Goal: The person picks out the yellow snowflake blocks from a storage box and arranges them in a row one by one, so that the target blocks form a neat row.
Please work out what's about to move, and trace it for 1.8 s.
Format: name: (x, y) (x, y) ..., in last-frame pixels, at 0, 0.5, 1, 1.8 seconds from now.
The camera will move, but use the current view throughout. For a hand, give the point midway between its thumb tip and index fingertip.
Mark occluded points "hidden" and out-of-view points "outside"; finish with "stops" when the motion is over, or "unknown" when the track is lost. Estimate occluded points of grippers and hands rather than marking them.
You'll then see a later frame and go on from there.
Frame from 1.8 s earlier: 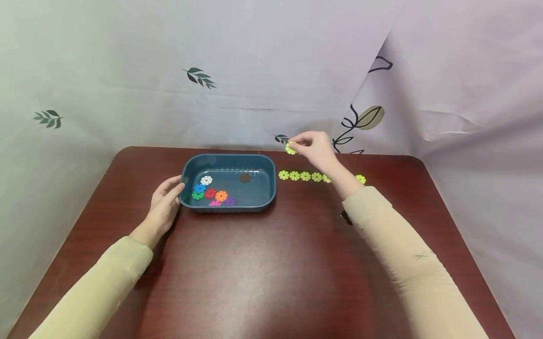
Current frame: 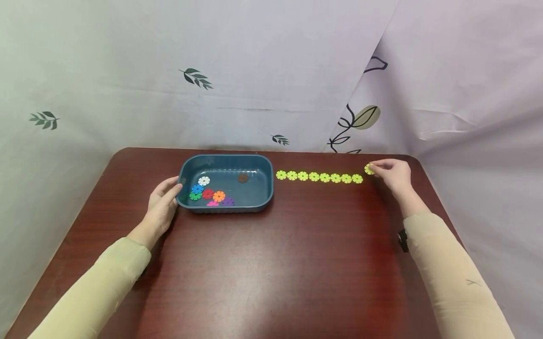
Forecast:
right hand: (371, 165) (373, 173) (370, 175) (368, 176)

